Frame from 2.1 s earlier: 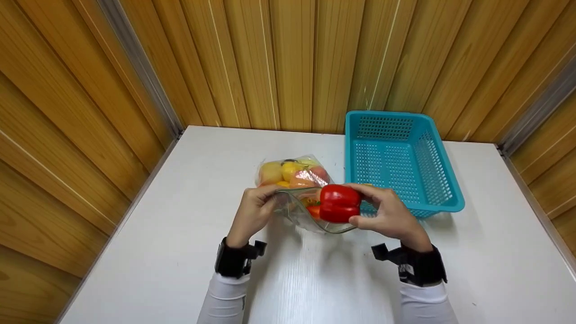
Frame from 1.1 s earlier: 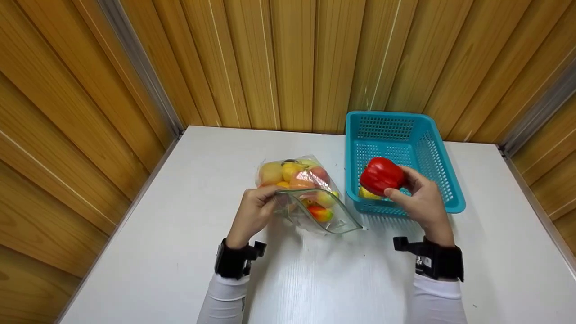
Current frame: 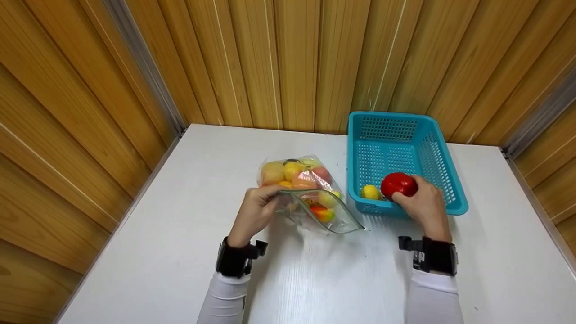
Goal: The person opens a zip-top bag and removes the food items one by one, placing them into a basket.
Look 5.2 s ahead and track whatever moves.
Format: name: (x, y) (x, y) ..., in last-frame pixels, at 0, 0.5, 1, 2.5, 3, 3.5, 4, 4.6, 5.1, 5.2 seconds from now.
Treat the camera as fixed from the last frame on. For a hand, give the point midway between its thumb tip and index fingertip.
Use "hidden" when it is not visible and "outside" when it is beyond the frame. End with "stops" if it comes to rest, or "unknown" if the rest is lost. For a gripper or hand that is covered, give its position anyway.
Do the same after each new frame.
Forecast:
red bell pepper: (398, 186) (390, 190) stops
red and yellow mango: (322, 213) (322, 213) (322, 213) (322, 213) (316, 211) (314, 213) (315, 213) (317, 211) (332, 206) (335, 205)
right hand: (409, 189) (404, 190) (401, 193) (323, 221) (315, 206) (325, 218) (323, 219) (323, 214) (345, 211) (349, 209)

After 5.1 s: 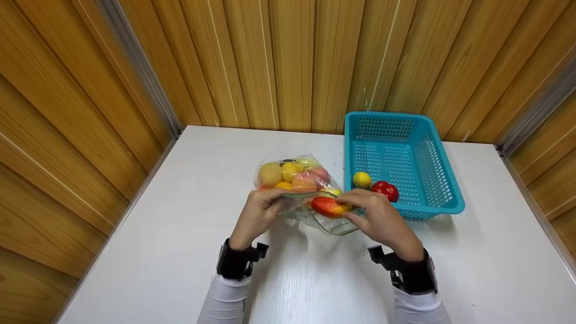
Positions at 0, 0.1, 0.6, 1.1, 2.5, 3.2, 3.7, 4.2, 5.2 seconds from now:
red and yellow mango: (329, 207) (332, 205) (348, 195) (368, 186) (366, 193) (362, 195) stops
right hand: (343, 211) (346, 209) (362, 200) (381, 191) (374, 193) (373, 193) (373, 188) (348, 207) (321, 207)

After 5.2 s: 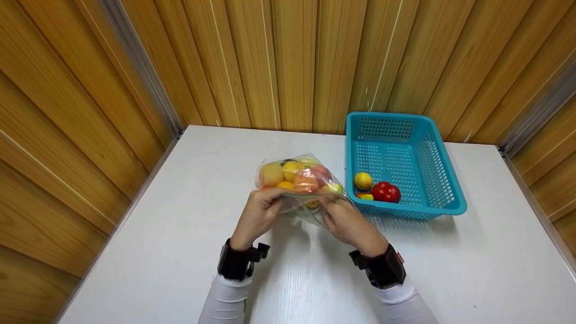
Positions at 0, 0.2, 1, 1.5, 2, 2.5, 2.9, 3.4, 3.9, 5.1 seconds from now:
yellow-orange mango: (332, 190) (331, 192) (324, 201) (320, 206) (323, 209) (322, 211) (319, 213) (327, 213) (346, 206) (408, 188)
right hand: (323, 207) (324, 205) (324, 207) (329, 208) (324, 207) (321, 209) (324, 220) (334, 220) (358, 208) (419, 189)

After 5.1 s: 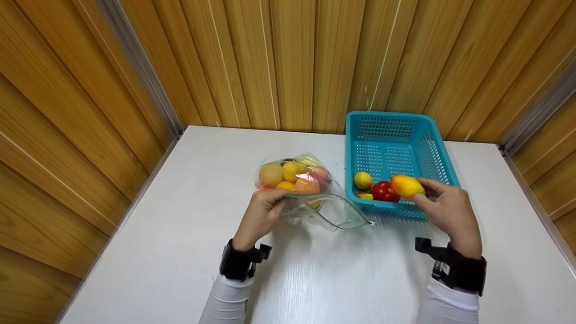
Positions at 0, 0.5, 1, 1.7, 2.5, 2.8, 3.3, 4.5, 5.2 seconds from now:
yellow-orange mango: (407, 187) (415, 190) (413, 193) (407, 198) stops
right hand: (419, 188) (425, 191) (420, 192) (420, 194) (416, 182) (396, 183) (353, 209) (326, 204) (317, 197)

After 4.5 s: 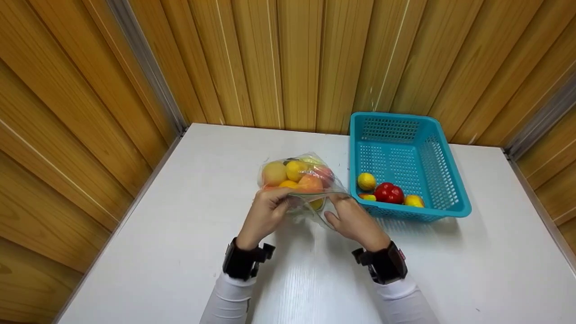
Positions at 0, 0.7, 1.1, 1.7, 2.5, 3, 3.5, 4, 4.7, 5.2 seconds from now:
orange-red peach: (311, 184) (309, 184) (310, 184) (314, 209) (316, 211) (320, 210) (329, 208) (353, 210) (414, 183) (432, 179)
right hand: (329, 204) (320, 197) (317, 196) (309, 210) (310, 211) (317, 205) (332, 213) (356, 209) (420, 183) (439, 180)

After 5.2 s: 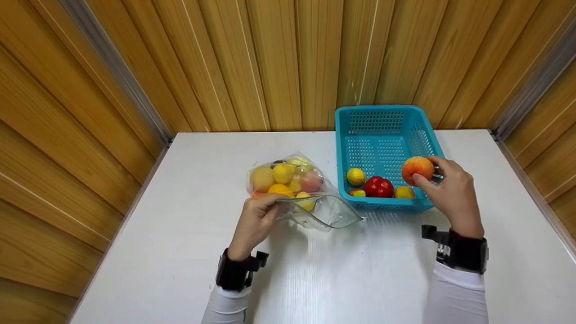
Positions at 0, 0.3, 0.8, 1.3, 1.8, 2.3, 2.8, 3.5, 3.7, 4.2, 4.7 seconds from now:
orange-red peach: (418, 170) (422, 174) (422, 180) (420, 185) stops
right hand: (427, 169) (430, 171) (425, 179) (424, 182) (424, 178) (414, 169) (365, 192) (321, 216) (317, 214) (308, 212) (305, 214)

